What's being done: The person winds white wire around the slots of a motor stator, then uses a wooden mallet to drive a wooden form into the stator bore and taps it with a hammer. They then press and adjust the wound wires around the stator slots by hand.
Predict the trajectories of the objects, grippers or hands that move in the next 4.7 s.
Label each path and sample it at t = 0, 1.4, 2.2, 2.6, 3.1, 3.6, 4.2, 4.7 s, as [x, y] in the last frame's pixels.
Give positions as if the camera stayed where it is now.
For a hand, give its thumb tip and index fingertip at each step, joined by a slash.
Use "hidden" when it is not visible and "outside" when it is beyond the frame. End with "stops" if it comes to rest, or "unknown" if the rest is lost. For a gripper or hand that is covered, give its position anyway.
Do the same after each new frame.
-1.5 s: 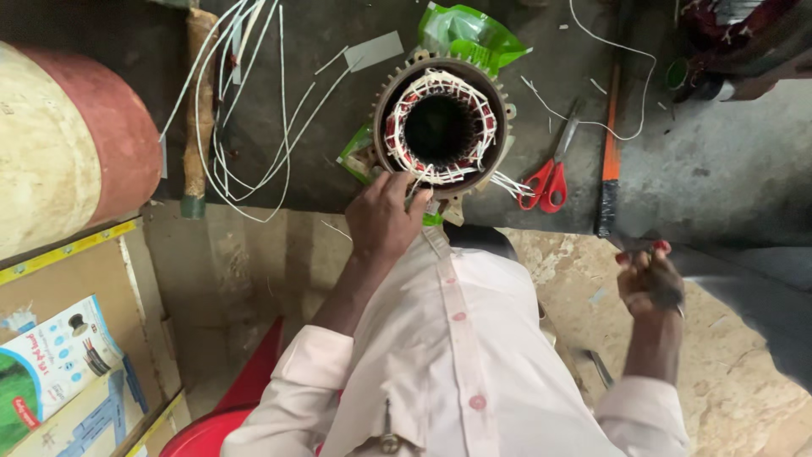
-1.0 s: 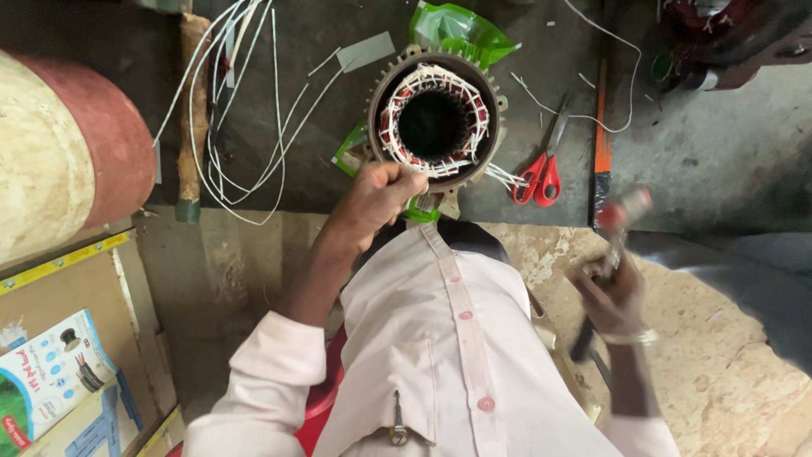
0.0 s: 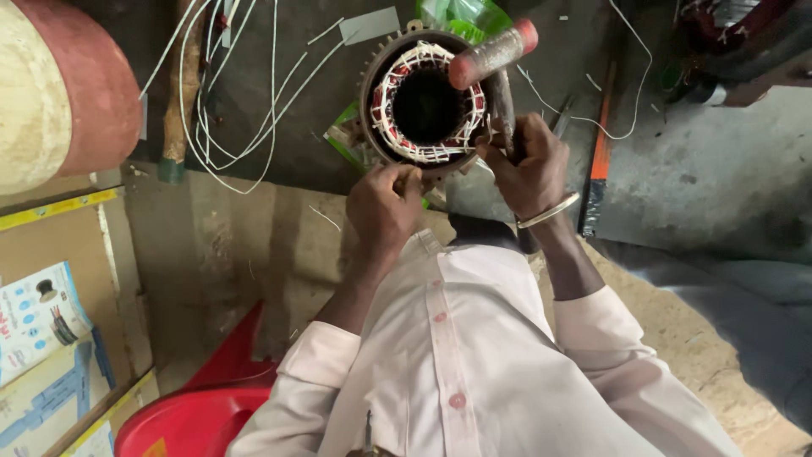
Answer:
red-tipped hammer with metal shaft and black grip: [504, 127] [463, 120] [448, 126] [444, 121] [451, 123] [456, 123] [461, 119] [458, 117]
left hand: [419, 170]/[414, 171] [414, 174]/[409, 182] [420, 176]/[411, 184] [430, 175]/[418, 183] [421, 183]/[416, 177] [426, 164]/[423, 158] [423, 152]/[431, 147] [404, 165]/[422, 152]
right hand: [482, 140]/[503, 130] [450, 144]/[465, 118] [440, 146]/[450, 122] [436, 136]/[450, 118] [442, 136]/[454, 119] [446, 135]/[456, 115] [453, 130]/[460, 109] [448, 126]/[462, 109]

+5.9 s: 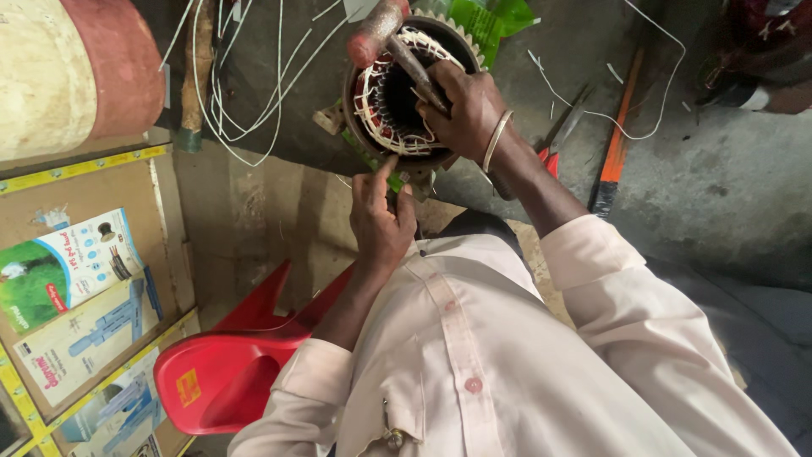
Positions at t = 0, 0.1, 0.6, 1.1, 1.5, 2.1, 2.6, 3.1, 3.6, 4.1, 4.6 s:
red-tipped hammer with metal shaft and black grip: [431, 94] [431, 95] [432, 95] [429, 99] [425, 115] [442, 165] [436, 167] [439, 164] [444, 157] [433, 151] [418, 174]
left hand: [407, 191]/[393, 158] [408, 190]/[394, 157] [390, 162]/[393, 144] [387, 142]/[386, 144] [366, 141]/[382, 149] [368, 126]/[396, 145] [356, 140]/[368, 137] [343, 164]/[347, 160] [354, 157]/[358, 150] [356, 156]/[361, 146] [351, 156]/[353, 148]
right hand: [422, 108]/[431, 85] [422, 108]/[431, 85] [422, 107]/[432, 88] [419, 113]/[431, 91] [414, 125]/[427, 109] [415, 168]/[432, 164] [414, 164]/[430, 159] [414, 160]/[433, 157] [418, 154]/[438, 149] [406, 148]/[429, 142] [397, 175]/[411, 162]

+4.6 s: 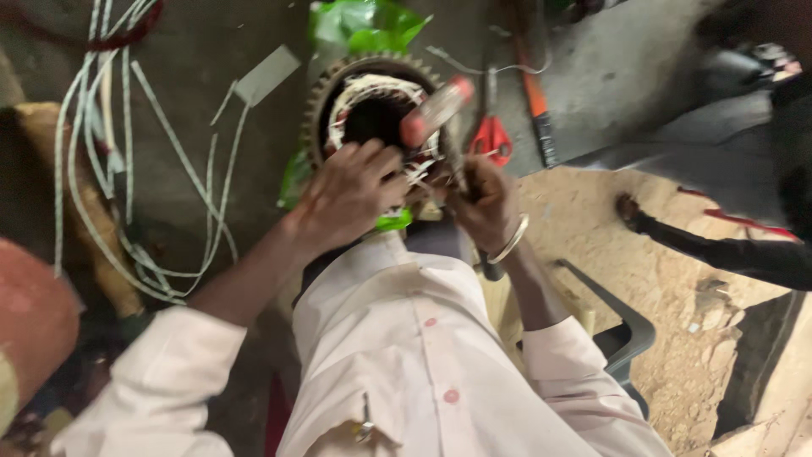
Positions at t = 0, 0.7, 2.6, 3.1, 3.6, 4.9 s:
red-tipped hammer with metal shaft and black grip: [459, 175] [588, 146] [658, 121] outside hidden [604, 202]
wooden stick with green-taped end: [79, 209] hidden hidden hidden hidden [61, 304]
left hand: [400, 196]/[397, 187] [428, 253]/[423, 247] unknown
right hand: [440, 189]/[447, 169] [569, 156]/[574, 154] [655, 81]/[639, 91] [803, 103]/[809, 98] outside [588, 204]/[584, 205]

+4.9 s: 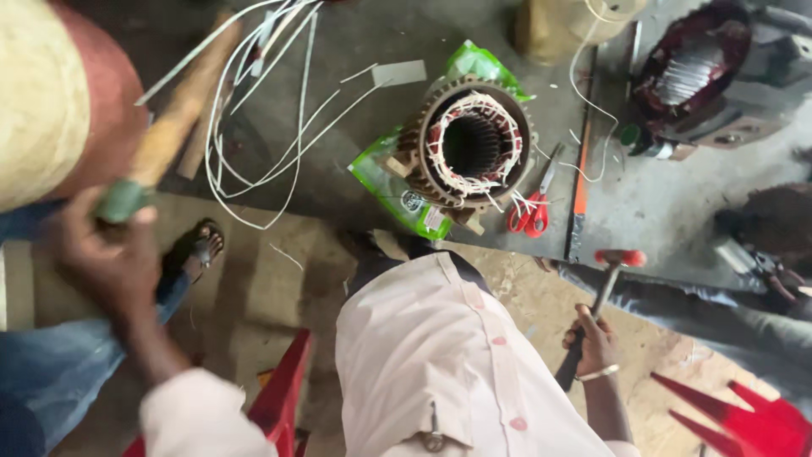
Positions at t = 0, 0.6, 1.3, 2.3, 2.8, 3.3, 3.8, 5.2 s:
red-tipped hammer with metal shaft and black grip: [596, 311] [569, 302] [545, 208] [546, 211] [539, 204] [526, 190] [558, 110] [546, 155]
wooden stick with green-taped end: [175, 124] [105, 131] [590, 113] [549, 156] [520, 147] [527, 166] [531, 178] [620, 193]
left hand: [146, 208]/[106, 188] [110, 100]/[66, 98] [644, 152]/[591, 111] [589, 157]/[575, 149] [552, 142]/[542, 130] [556, 152]/[531, 150] [553, 154]/[523, 156] [699, 183]/[652, 194]
right hand: [583, 306]/[578, 307] [568, 301]/[553, 307] [547, 224]/[527, 216] [516, 227]/[518, 219] [538, 218]/[546, 204] [527, 209]/[526, 193] [568, 149]/[567, 143] [563, 34]/[566, 19]

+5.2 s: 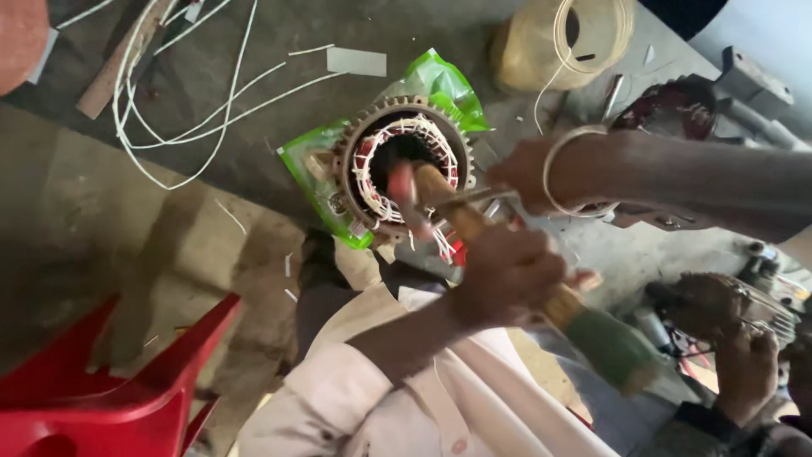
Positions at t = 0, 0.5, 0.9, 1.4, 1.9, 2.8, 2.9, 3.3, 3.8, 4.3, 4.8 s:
red-tipped hammer with metal shaft and black grip: [488, 194] [468, 55] [503, 46] [529, 176] [534, 241] [330, 240] [372, 270] [382, 266] [397, 307] [325, 190] [361, 276]
wooden stick with green-taped end: [520, 269] [541, 269] [548, 264] [545, 274] [498, 203] [462, 177] [459, 183] [445, 207] [458, 165] [476, 173] [468, 176]
left hand: [597, 282]/[548, 281] [631, 286]/[579, 287] [616, 265]/[576, 259] [622, 276]/[570, 285] [544, 230]/[549, 205] [466, 239]/[472, 227] unknown
right hand: [533, 74]/[540, 59] [670, 354]/[675, 320] [671, 357]/[681, 324] [556, 143]/[560, 124] [511, 259]/[516, 252] [319, 249]/[337, 249] [340, 268]/[355, 270] [341, 259]/[354, 258] [351, 263]/[359, 267] [314, 217]/[325, 225] [321, 225]/[334, 232]

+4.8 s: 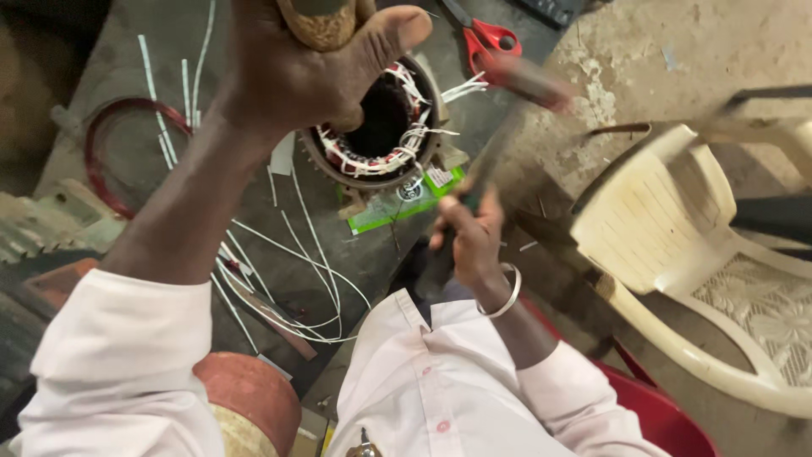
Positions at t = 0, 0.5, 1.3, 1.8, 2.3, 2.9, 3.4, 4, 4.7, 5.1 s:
red-tipped hammer with metal shaft and black grip: [482, 175] [417, 167] [474, 191] [440, 95] [473, 125] [489, 83] [471, 138] [464, 87] outside outside
wooden stick with green-taped end: [322, 32] outside [275, 133] [280, 88] [354, 60] [351, 14] [272, 62] outside [516, 45] outside
left hand: [416, 25]/[372, 45] outside [310, 169]/[278, 114] [345, 55]/[296, 60] [441, 20]/[400, 20] outside [339, 7]/[320, 36] outside outside outside
right hand: [415, 206]/[428, 194] [401, 211]/[406, 194] [486, 194]/[485, 164] [463, 151]/[461, 133] [460, 157]/[469, 130] [497, 140]/[499, 119] [466, 151]/[481, 113] [482, 143]/[498, 111] outside outside

